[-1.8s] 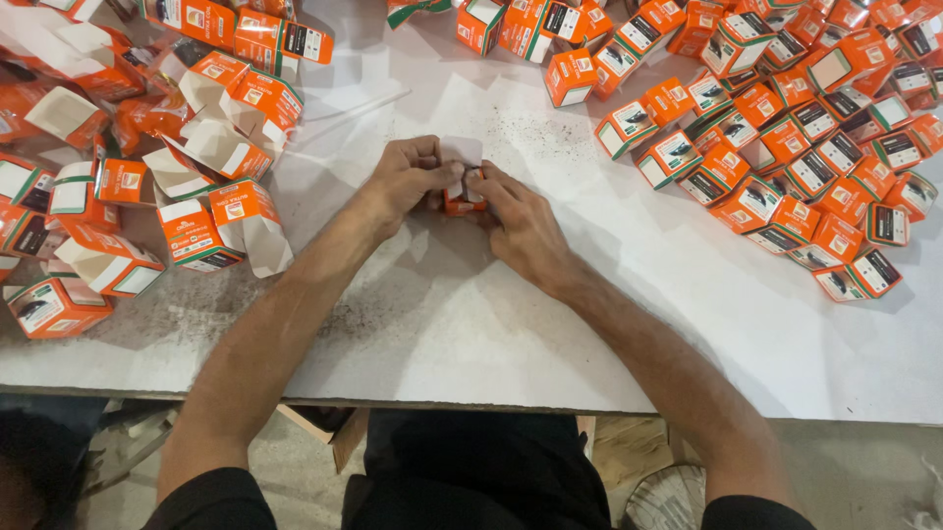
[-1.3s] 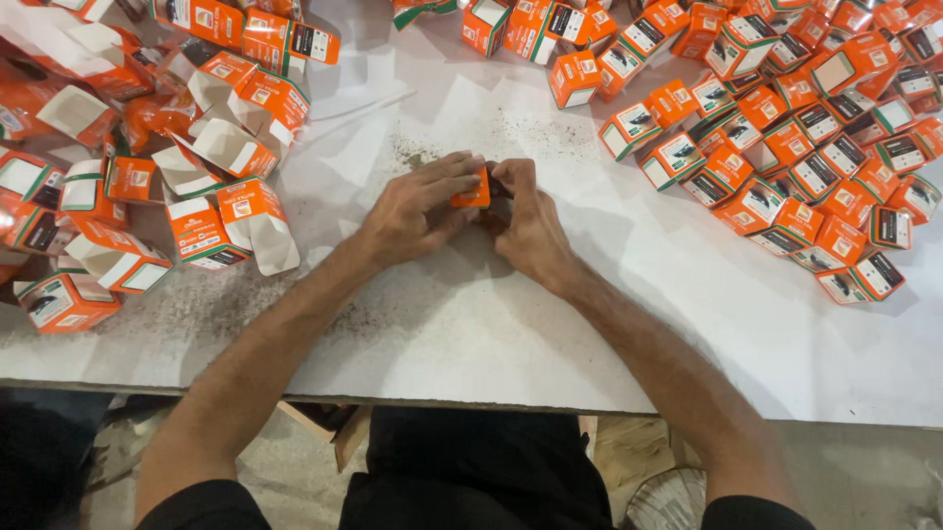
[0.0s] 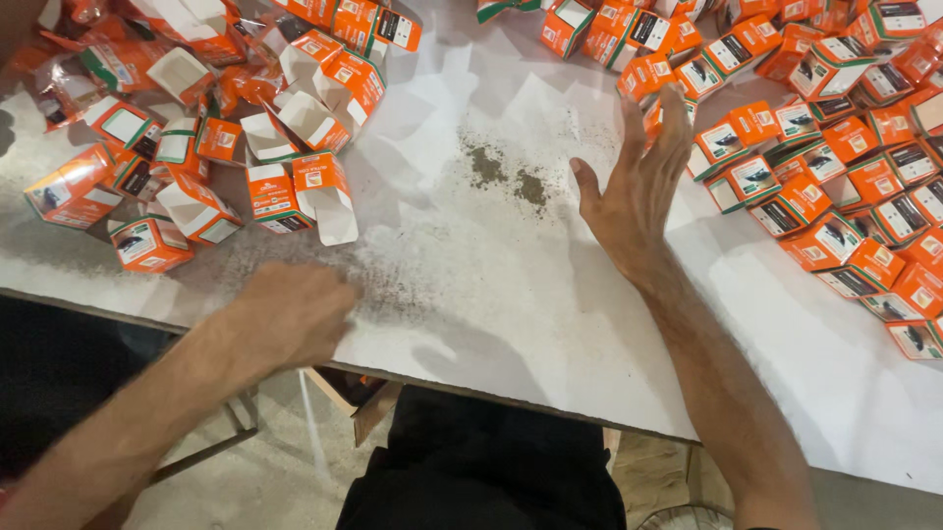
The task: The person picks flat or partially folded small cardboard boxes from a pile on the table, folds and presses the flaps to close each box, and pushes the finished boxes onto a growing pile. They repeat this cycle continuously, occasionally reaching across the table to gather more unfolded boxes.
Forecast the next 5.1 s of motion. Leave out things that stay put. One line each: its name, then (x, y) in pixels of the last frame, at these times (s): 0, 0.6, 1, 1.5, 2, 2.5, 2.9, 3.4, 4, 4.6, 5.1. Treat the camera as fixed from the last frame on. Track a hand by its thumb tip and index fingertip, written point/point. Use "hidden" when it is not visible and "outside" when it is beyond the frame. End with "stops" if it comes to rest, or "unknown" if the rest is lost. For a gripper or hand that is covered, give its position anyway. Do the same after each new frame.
small orange cardboard box: (323, 188) (521, 193) (512, 192) (539, 204) (536, 195) (523, 189) (529, 191) (521, 188) (525, 195) (520, 193) (681, 121)
small orange cardboard box: (351, 85) (351, 85) (351, 85) (351, 85) (351, 85) (351, 85) (351, 85) (351, 85) (351, 85) (351, 85) (491, 178)
orange and green plastic packet: hidden hidden (298, 59) (520, 198) (521, 190) (520, 185) (522, 180) (517, 179) hidden hidden hidden
small orange cardboard box: (276, 197) (276, 197) (304, 275) (254, 261) stops
small orange cardboard box: (314, 124) (306, 180) (302, 203) (295, 212) stops
small orange cardboard box: (267, 138) (255, 150) (250, 155) (230, 148) stops
left hand: (332, 328)/(338, 302) (332, 99)/(341, 81) (293, 87)/(311, 58) (505, 210)/(519, 185) (523, 201)/(525, 186) (514, 202)/(518, 161) (516, 177)/(513, 154) (511, 190)/(513, 180) (508, 196)/(535, 170) (507, 232)/(524, 204) (472, 200)/(508, 158)
right hand: (573, 166)/(629, 106) (501, 223)/(534, 165) (505, 221)/(520, 173) (519, 225)/(534, 187) (520, 224)/(533, 176) (513, 219)/(537, 164) (527, 227)/(541, 167) (534, 229)/(529, 173) (535, 227)/(545, 184) (525, 229)/(525, 207) (515, 205)/(549, 130)

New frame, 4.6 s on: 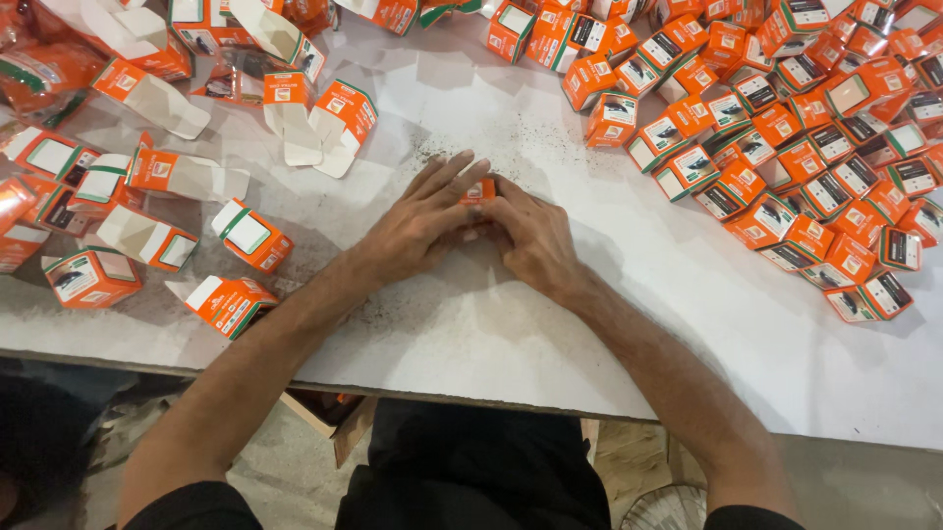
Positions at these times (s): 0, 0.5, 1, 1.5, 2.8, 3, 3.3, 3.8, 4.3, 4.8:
small orange cardboard box: (479, 197) (624, 119) stops
small orange cardboard box: (343, 119) (454, 185) (486, 188) (508, 199) (480, 193) (484, 194) (483, 192) (513, 163) hidden hidden
small orange cardboard box: (289, 106) (289, 106) (289, 106) (289, 106) (289, 106) (289, 106) (289, 106) (289, 106) (518, 155) (506, 170)
orange and green plastic packet: (233, 77) (233, 77) (255, 71) (489, 184) (479, 188) hidden hidden hidden hidden hidden
left hand: (470, 237)/(484, 207) (433, 207)/(464, 164) (266, 66)/(245, 41) (482, 208)/(496, 174) (470, 174)/(466, 173) (472, 175)/(489, 158) (477, 213)/(486, 184) (417, 195)/(455, 165) (493, 170)/(513, 122) unknown
right hand: (487, 232)/(485, 210) (475, 210)/(501, 134) (477, 217)/(495, 169) (487, 222)/(494, 182) (486, 222)/(492, 183) (487, 222)/(495, 185) (487, 219)/(515, 178) (525, 183)/(535, 162) (502, 183)/(536, 130) (493, 206)/(502, 166)

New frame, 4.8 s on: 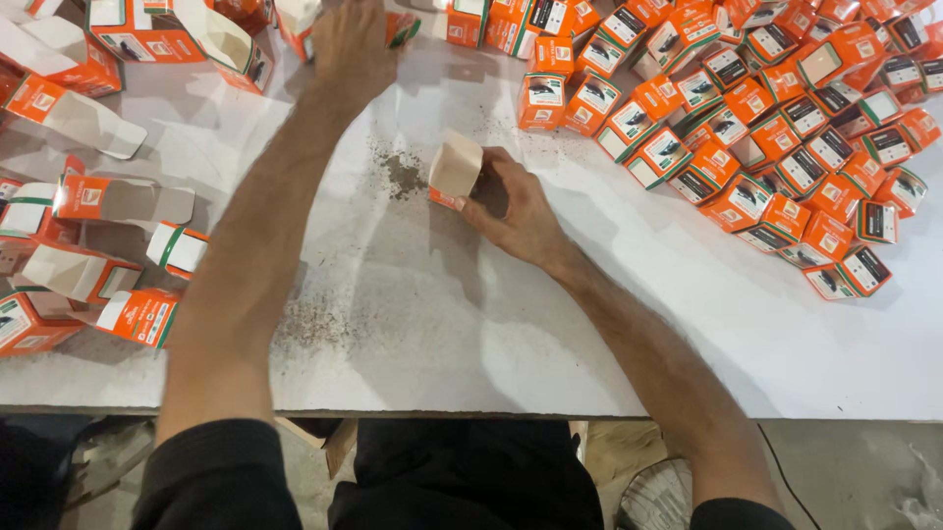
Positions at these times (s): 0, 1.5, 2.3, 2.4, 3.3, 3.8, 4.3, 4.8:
small orange cardboard box: (458, 174) (471, 195) (442, 191) (444, 189) (457, 193) (650, 24) hidden hidden
small orange cardboard box: hidden (456, 28) (456, 28) (456, 28) (456, 28) (456, 28) (495, 139) (470, 180)
orange and green plastic packet: hidden (460, 191) (438, 190) hidden hidden hidden hidden hidden
right hand: (461, 204)/(468, 160) (464, 224)/(469, 153) (469, 220)/(449, 171) (465, 218)/(450, 175) (458, 227)/(459, 178) (516, 144)/(557, 78) (484, 173)/(508, 114) (462, 211)/(472, 167)

